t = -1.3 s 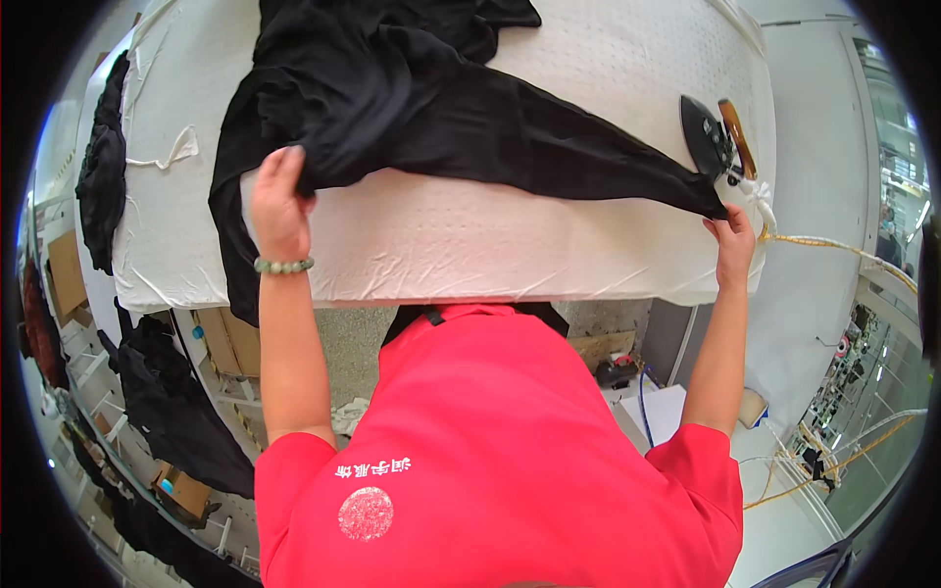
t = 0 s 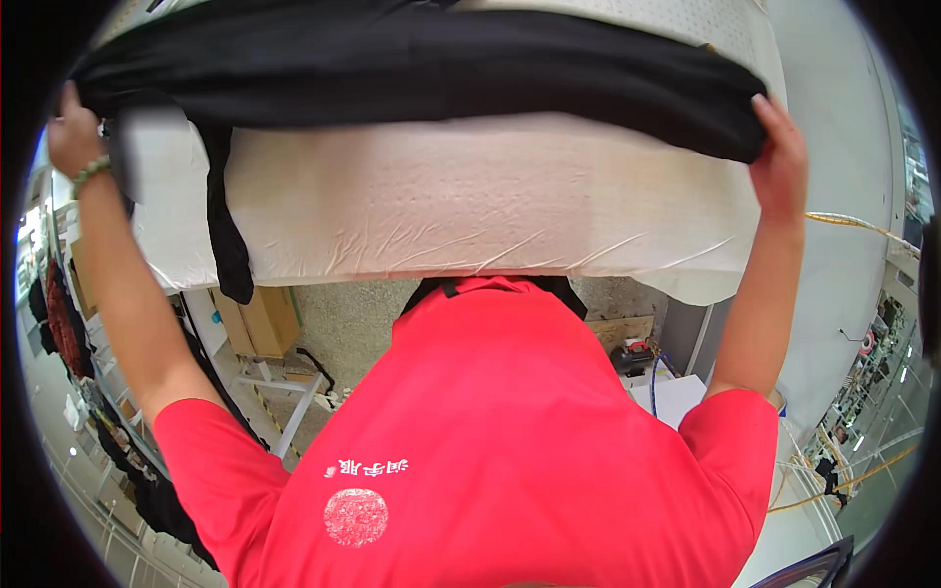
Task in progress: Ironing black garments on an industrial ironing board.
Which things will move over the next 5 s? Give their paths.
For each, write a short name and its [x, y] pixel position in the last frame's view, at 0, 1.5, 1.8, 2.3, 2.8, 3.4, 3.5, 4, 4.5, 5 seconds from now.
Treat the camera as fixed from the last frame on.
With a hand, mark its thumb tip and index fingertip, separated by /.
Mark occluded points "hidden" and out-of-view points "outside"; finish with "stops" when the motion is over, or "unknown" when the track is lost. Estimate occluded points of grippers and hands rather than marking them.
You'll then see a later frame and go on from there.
black long-sleeved blouse: [382, 59] [355, 137] [358, 102] [365, 69] [362, 78] [399, 124] [406, 139] [410, 180] [404, 193] [426, 180]
steam iron with wooden handle: [702, 103] [702, 103] [702, 103] [702, 103] [702, 103] [702, 103] [702, 103] [656, 97] [647, 148] [592, 140]
left hand: [108, 80]/[108, 98] [286, 223]/[274, 218] [426, 151]/[434, 134] [426, 145]/[419, 137] [428, 134]/[416, 129] [631, 207]/[646, 184] [651, 213]/[664, 184] [664, 213]/[675, 184] [593, 190]/[600, 176] [433, 121]/[420, 119]
right hand: [755, 107]/[738, 96] [679, 224]/[685, 217] [669, 207]/[675, 203] [674, 193]/[680, 195] [678, 183]/[684, 184] [668, 175]/[674, 175] [674, 166]/[678, 161] [670, 81]/[673, 63] [662, 145]/[644, 118] [612, 134]/[606, 112]

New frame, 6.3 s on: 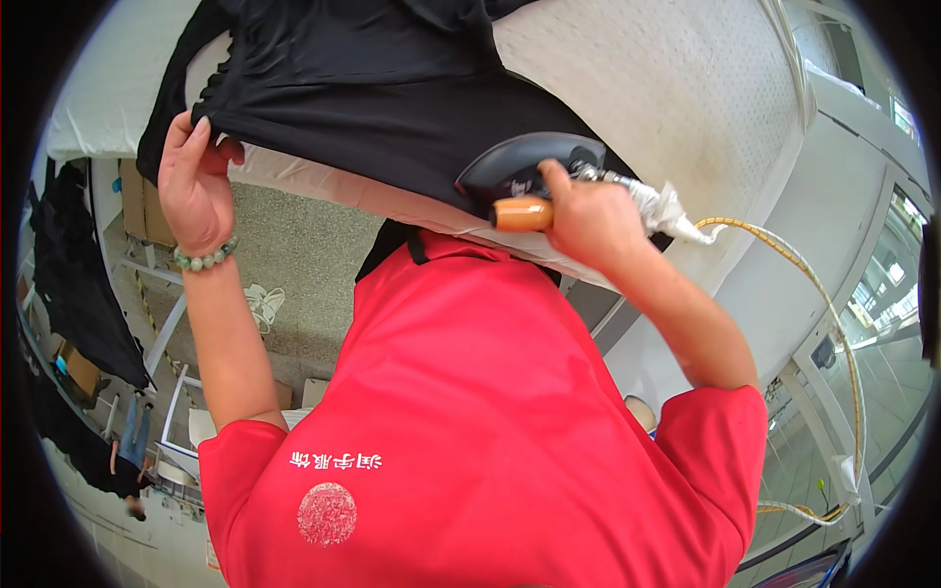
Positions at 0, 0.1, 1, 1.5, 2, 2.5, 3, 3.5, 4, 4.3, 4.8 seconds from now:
black long-sleeved blouse: [382, 66] [387, 69] [369, 63] [366, 45] [726, 6] [435, 62] [442, 83] [440, 112] [407, 86] [389, 91] [371, 37]
steam iron with wooden handle: [526, 179] [519, 202] [650, 194] [716, 191] [716, 191] [716, 191] [709, 197] [663, 174] [412, 168] [497, 153] [597, 107]
left hand: [195, 128]/[206, 107] [193, 128]/[204, 107] [144, 148]/[152, 116] [229, 106]/[235, 102] unknown
right hand: [556, 207]/[553, 170] [545, 241]/[541, 203] [656, 189]/[671, 196] [687, 219]/[713, 218] [831, 190]/[824, 182] [670, 253]/[674, 258] [709, 203]/[735, 194] [673, 162]/[683, 159] [451, 180]/[462, 146] [516, 150]/[540, 123] [616, 119]/[616, 91]

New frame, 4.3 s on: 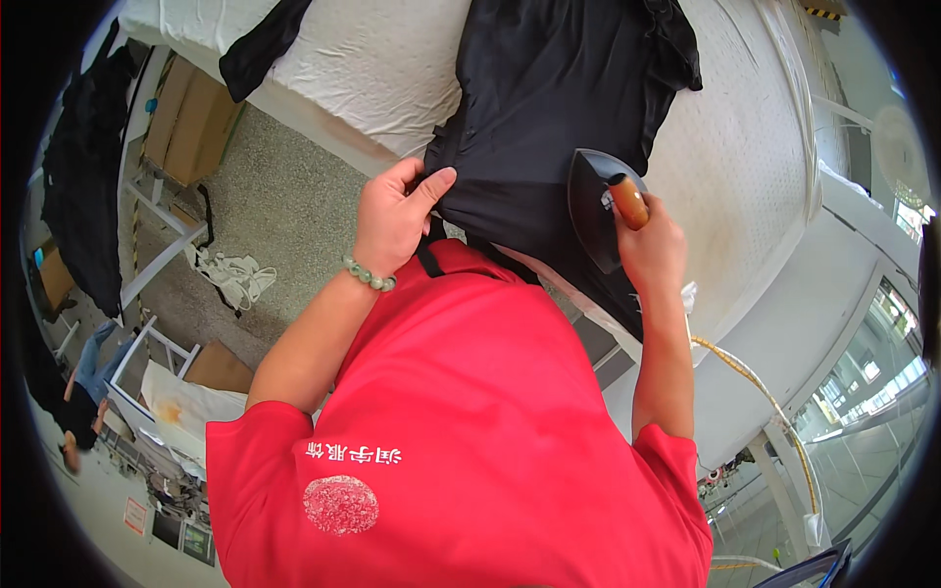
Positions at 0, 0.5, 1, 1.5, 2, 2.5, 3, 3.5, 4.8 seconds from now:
black long-sleeved blouse: [547, 118] [561, 65] [568, 43] [585, 63] [635, 43] [608, 35] [547, 88] [557, 109] [494, 94]
steam iron with wooden handle: [607, 206] [676, 188] [728, 245] [728, 245] [728, 245] [728, 245] [728, 245] [720, 240] [578, 228]
left hand: [450, 172]/[447, 186] [468, 173]/[455, 183] [518, 119]/[505, 132] [521, 12]/outside unknown
right hand: [614, 207]/[635, 190] [683, 202]/[687, 178] [712, 263]/[734, 257] [701, 349]/[695, 339] [752, 340]/[746, 335] [749, 317]/[742, 327] [676, 332]/[682, 337] [732, 243]/[754, 244] [595, 226]/[600, 199]

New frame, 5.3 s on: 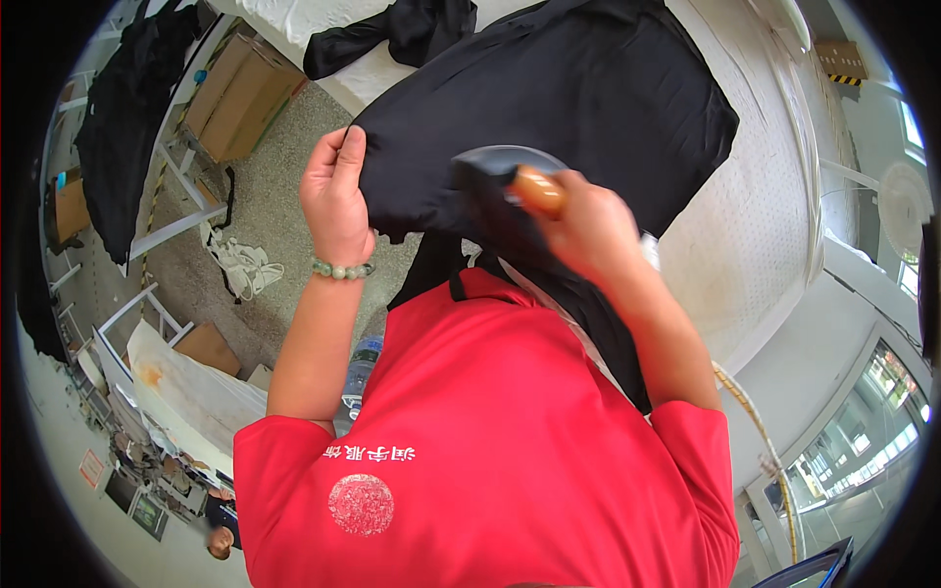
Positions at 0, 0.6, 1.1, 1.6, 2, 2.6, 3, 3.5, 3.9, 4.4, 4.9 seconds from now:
black long-sleeved blouse: [559, 125] [605, 164] [635, 170] [453, 193] [537, 143] [539, 139] [545, 138] [542, 145] [516, 132] [522, 128] [541, 108]
steam iron with wooden handle: [518, 191] [731, 298] [731, 298] [731, 298] [731, 298] [731, 298] [731, 298] [726, 271] [578, 171] [744, 262] [766, 273]
left hand: [356, 136]/[366, 133] [396, 53]/[416, 25] [192, 15]/outside unknown
right hand: [538, 208]/[554, 188] [701, 297]/[727, 286] [616, 333]/[629, 315] [696, 365]/[691, 359] [677, 372]/[676, 366] [679, 386]/[674, 386] [728, 339]/[740, 337] [729, 272]/[734, 275] [609, 206]/[617, 184] [752, 259]/[762, 264] [751, 203]/[747, 212]

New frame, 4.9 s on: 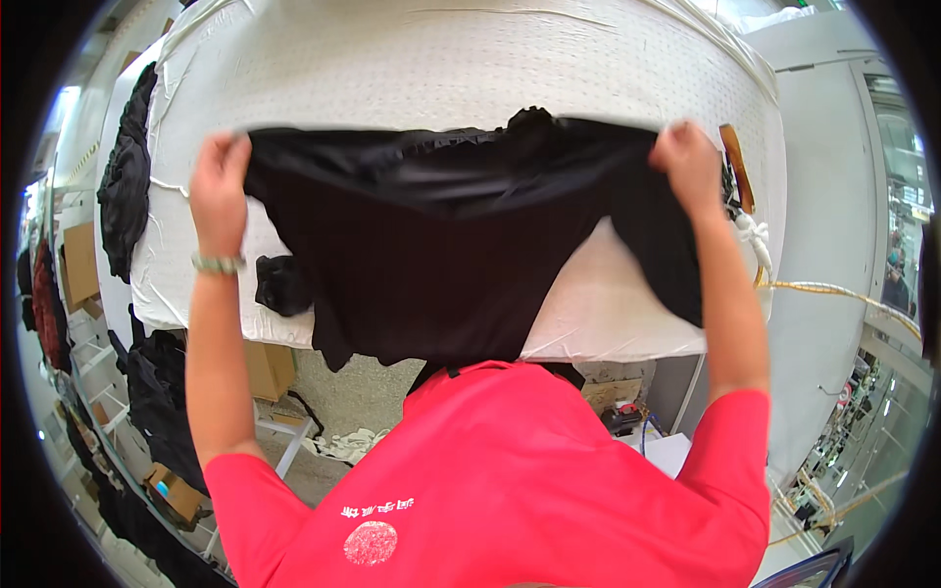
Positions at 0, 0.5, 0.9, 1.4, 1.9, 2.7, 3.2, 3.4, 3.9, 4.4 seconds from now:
black long-sleeved blouse: [441, 235] [507, 91] [510, 81] [579, 102] [593, 142] [613, 356] [599, 344] [604, 331] [632, 351] [590, 317]
left hand: [239, 136]/[240, 138] [352, 217]/[338, 192] [362, 183]/[364, 171] [197, 286]/[199, 262] [195, 385]/[187, 361] [192, 372]/[188, 338] [195, 352]/[196, 319] [205, 369]/[202, 328] [206, 385]/[192, 351] [136, 310]/[137, 282]
right hand: [663, 128]/[668, 136] [632, 202]/[641, 168] [623, 154]/[628, 141] [763, 157]/[766, 146] [727, 181]/[720, 171] [834, 251]/[823, 236] [827, 237]/[818, 222] [826, 238]/[817, 221] [836, 257]/[829, 236] [849, 280]/[845, 261]

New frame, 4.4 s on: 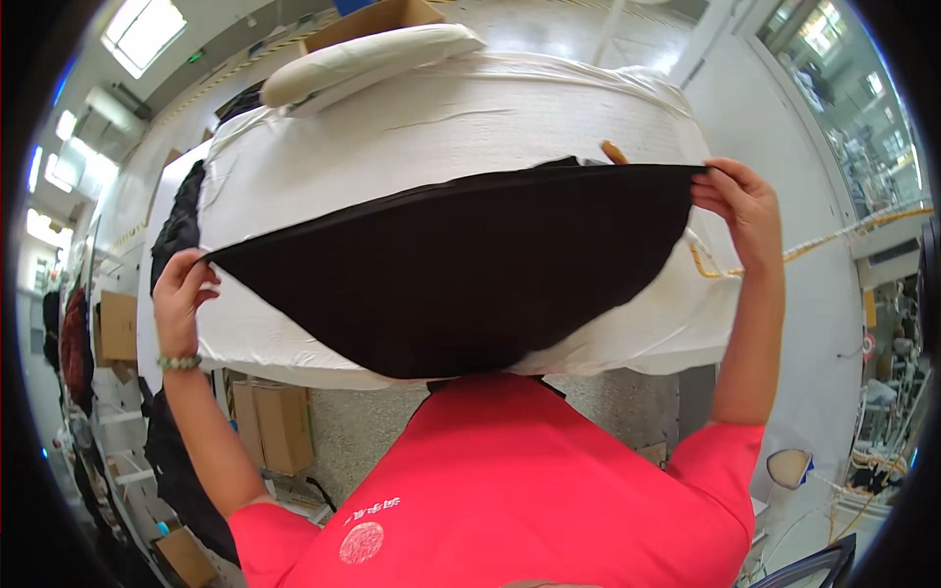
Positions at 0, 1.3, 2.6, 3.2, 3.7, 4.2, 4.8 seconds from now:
black long-sleeved blouse: [456, 268] [402, 62] [438, 236] [433, 233] [431, 229] [442, 245] [437, 248]
right hand: [716, 173]/[705, 163] outside [605, 301]/[601, 302] [607, 291]/[610, 286] [615, 290]/[619, 279] [598, 308]/[604, 304] [563, 306]/[584, 278]

